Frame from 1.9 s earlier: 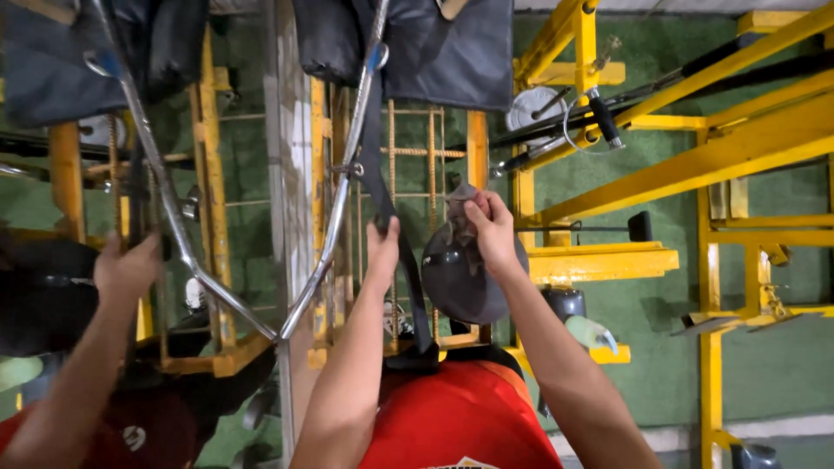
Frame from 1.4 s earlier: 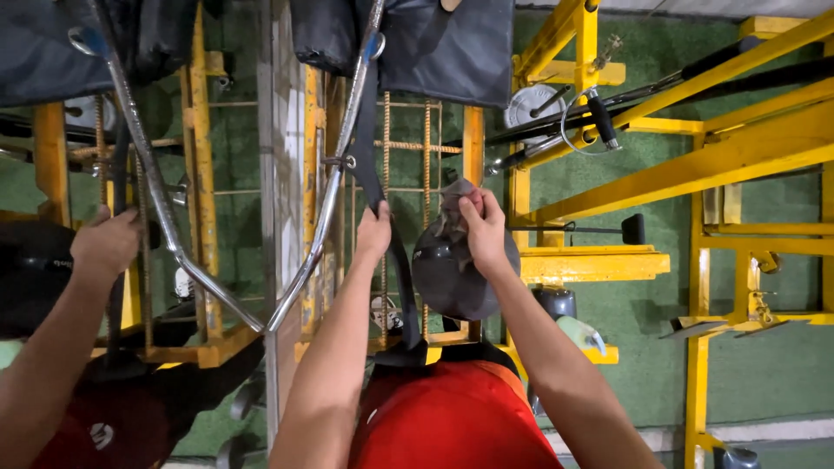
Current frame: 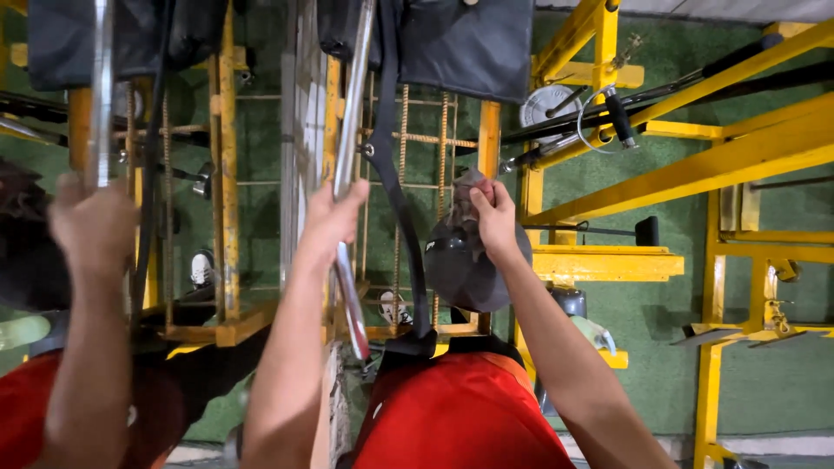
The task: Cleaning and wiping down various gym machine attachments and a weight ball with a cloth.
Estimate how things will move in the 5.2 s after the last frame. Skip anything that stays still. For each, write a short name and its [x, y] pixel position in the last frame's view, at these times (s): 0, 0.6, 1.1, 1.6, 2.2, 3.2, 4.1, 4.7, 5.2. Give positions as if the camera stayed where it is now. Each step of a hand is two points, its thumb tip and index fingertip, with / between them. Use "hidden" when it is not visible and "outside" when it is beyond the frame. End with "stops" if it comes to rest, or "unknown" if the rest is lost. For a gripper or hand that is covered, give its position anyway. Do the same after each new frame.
gray and red cleaning cloth: [468, 203] [512, 206] [544, 259] [515, 225] [525, 296] [590, 308] [472, 145] [476, 163] [495, 204]
chrome lat pulldown bar: [364, 39] [473, 69] [508, 87] [503, 79] [505, 78] [464, 87] [470, 119] stops
left hand: [364, 183]/[356, 192] [482, 194]/[489, 196] [527, 192]/[532, 189] [479, 178]/[519, 191] [488, 173]/[520, 186] [478, 165]/[494, 168] [455, 199]/[509, 198] stops
right hand: [474, 190]/[477, 190] [523, 196]/[510, 176] [531, 279]/[536, 247] [510, 239]/[541, 196] [514, 306]/[536, 271] [580, 326]/[587, 298] [474, 162]/[483, 126] [480, 181]/[480, 149] [501, 224]/[504, 187]

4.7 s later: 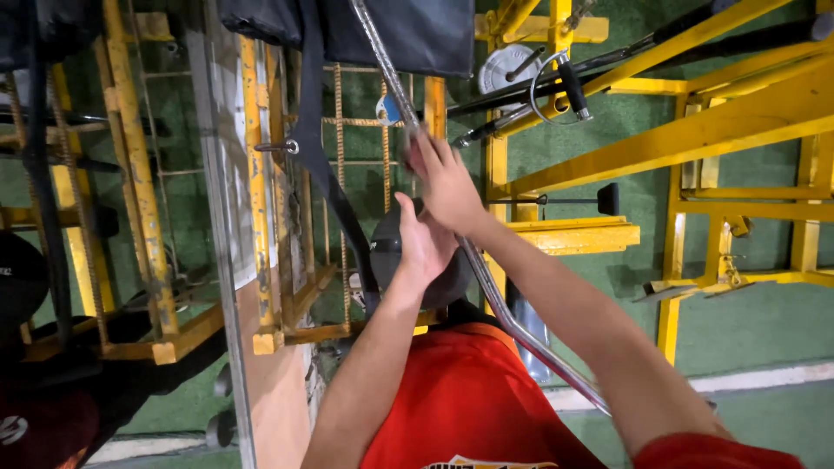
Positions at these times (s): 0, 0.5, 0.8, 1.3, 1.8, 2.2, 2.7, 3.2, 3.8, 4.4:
gray and red cleaning cloth: [416, 154] [438, 200] [424, 161] [422, 124] [490, 233] [488, 268] [466, 256] [470, 233] [470, 72] [498, 226]
chrome lat pulldown bar: [404, 107] [403, 107] [405, 108] [414, 116] [478, 214] [479, 252] [468, 263] [493, 276] [515, 291] [506, 299]
left hand: [395, 195]/[454, 181] [392, 195]/[454, 184] [400, 200]/[449, 184] [395, 196]/[426, 175] [434, 186]/[459, 175] [414, 152]/[448, 165] [406, 169]/[437, 182] [434, 213]/[473, 202] [478, 241]/[516, 222] [471, 244]/[514, 263]
right hand: [422, 173]/[419, 138] [445, 221]/[446, 181] [423, 174]/[432, 141] [415, 133]/[418, 127] [482, 241]/[487, 215] [481, 275]/[480, 262] [460, 274]/[471, 237] [472, 235]/[480, 200] [458, 67]/[486, 25] [488, 218]/[491, 205]

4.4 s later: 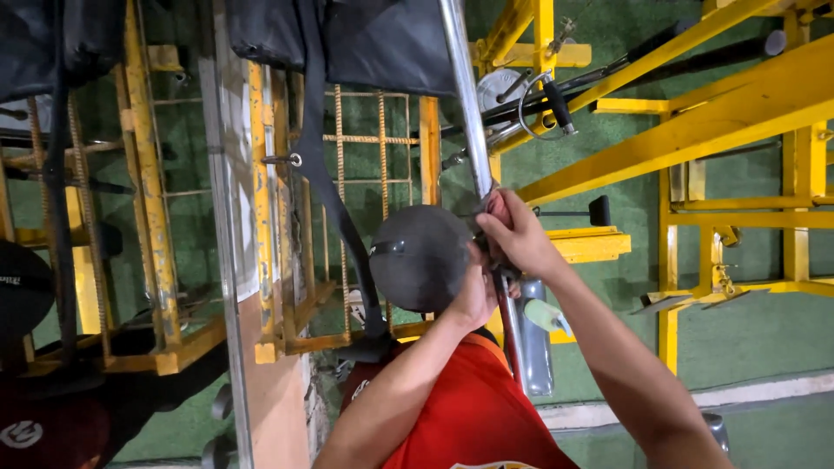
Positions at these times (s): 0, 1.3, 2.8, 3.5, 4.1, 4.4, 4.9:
gray and red cleaning cloth: [493, 224] [466, 152] [463, 111] [501, 277] [488, 195] [489, 113] [466, 116]
chrome lat pulldown bar: [503, 293] [492, 270] [506, 291] [500, 251] [501, 213] [492, 147] [453, 38]
left hand: [468, 244]/[510, 261] [462, 190]/[485, 210] [479, 230]/[504, 251] [455, 120]/[484, 146] [466, 170]/[481, 166] [496, 220]/[515, 222] [456, 156]/[474, 172]
right hand: [482, 217]/[485, 205] [450, 122]/[461, 129] [450, 77]/[456, 94] [501, 270]/[499, 273] [487, 160]/[488, 169] [476, 74]/[483, 89] [454, 107]/[471, 65]

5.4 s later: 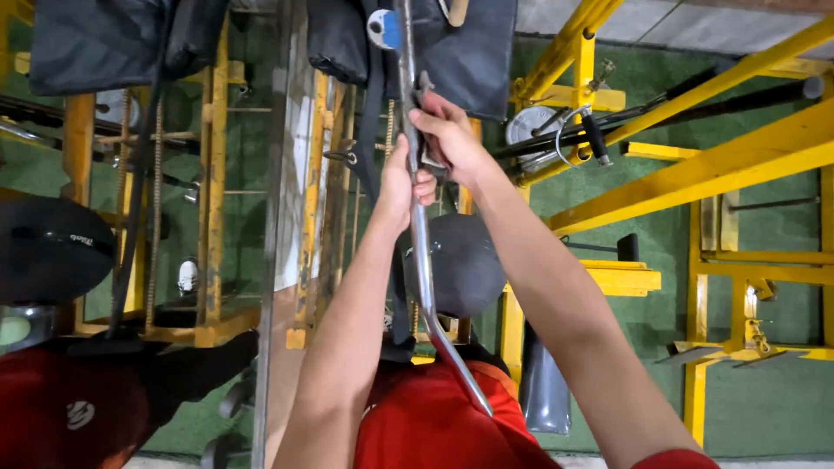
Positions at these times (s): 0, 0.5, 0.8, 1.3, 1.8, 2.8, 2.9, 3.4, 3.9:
gray and red cleaning cloth: [430, 130] [371, 111] [342, 103] [333, 133] [352, 158] [416, 166] [419, 166] [419, 166] [414, 172]
chrome lat pulldown bar: [405, 31] [357, 26] [337, 37] [311, 43] [319, 49] [339, 56] [340, 57] [337, 64] [337, 64]
black wide-grip pulldown attachment: [366, 156] [366, 156] [366, 156] [360, 159] [374, 163] [402, 165] stops
left hand: [400, 135]/[420, 163] [341, 150]/[362, 176] [318, 166]/[336, 186] [291, 163]/[312, 174] [292, 164]/[314, 176] [318, 162]/[327, 174] [320, 164]/[327, 172] [334, 171]/[308, 154] [406, 198]/[400, 195]
right hand: [415, 111]/[411, 100] [352, 94]/[352, 77] [327, 98]/[327, 88] [334, 140]/[321, 118] [346, 159]/[348, 155] [410, 153]/[409, 145] [410, 153]/[410, 147] [410, 154]/[408, 146] [406, 155]/[417, 148]

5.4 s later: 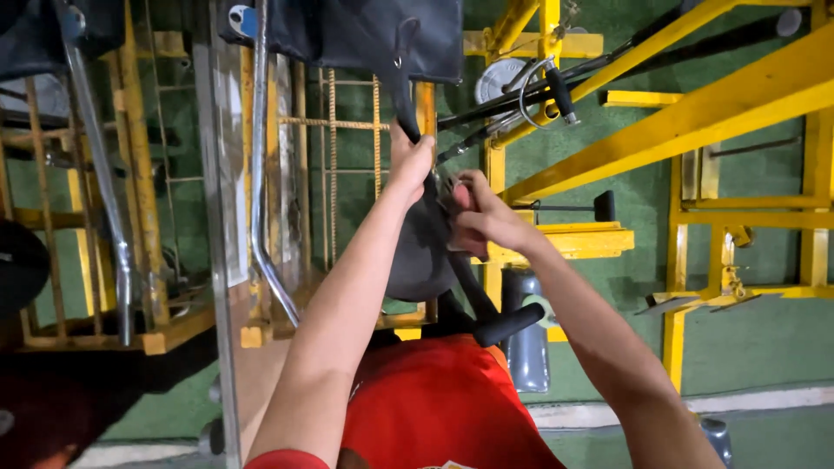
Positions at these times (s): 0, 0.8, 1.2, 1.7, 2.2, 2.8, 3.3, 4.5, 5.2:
gray and red cleaning cloth: [461, 215] [417, 207] [413, 201] [408, 222] [394, 189] [391, 190] [418, 181] [394, 152] [388, 146]
black wide-grip pulldown attachment: [395, 72] [393, 75] [405, 67] [399, 114] [388, 146] [387, 151] [388, 145] [400, 99] [394, 98]
left hand: [429, 138]/[408, 111] [421, 136]/[419, 135] [426, 127]/[408, 124] [404, 163]/[387, 152] [379, 182]/[392, 174] [395, 208]/[372, 173] [405, 197]/[384, 160] [381, 175]/[389, 183] [375, 174]/[384, 181]
right hand: [459, 218]/[457, 180] [417, 214]/[409, 200] [402, 204]/[397, 177] [403, 226]/[411, 188] [398, 205]/[399, 173] [397, 203]/[395, 174] [432, 173]/[426, 164] [394, 182]/[390, 159] [385, 167]/[382, 150]

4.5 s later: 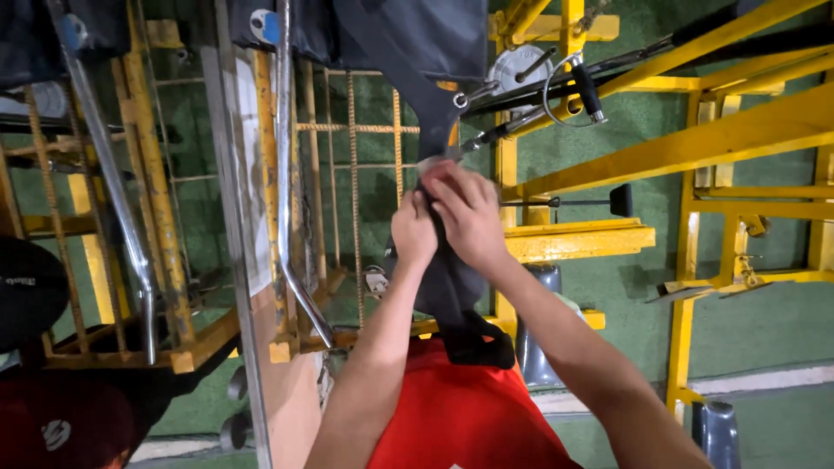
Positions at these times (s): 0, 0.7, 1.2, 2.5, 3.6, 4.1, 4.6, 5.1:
gray and red cleaning cloth: [439, 173] [429, 164] [426, 96] [422, 101] [431, 262] [435, 187] [426, 198] [437, 219]
black wide-grip pulldown attachment: [437, 109] [430, 108] [426, 98] [423, 92] [433, 105] [440, 110] [440, 113] [438, 126]
left hand: [418, 191]/[424, 197] [411, 190]/[418, 195] [407, 188]/[418, 201] [400, 190]/[413, 186] [403, 200]/[404, 178] [401, 198]/[407, 177] [413, 192]/[411, 178] [419, 191]/[423, 174]
right hand: [438, 204]/[436, 182] [426, 187]/[422, 168] [430, 119]/[423, 105] [423, 103]/[419, 95] [437, 281]/[429, 271] [442, 206]/[432, 195] [434, 203]/[428, 197] [447, 242]/[433, 226]

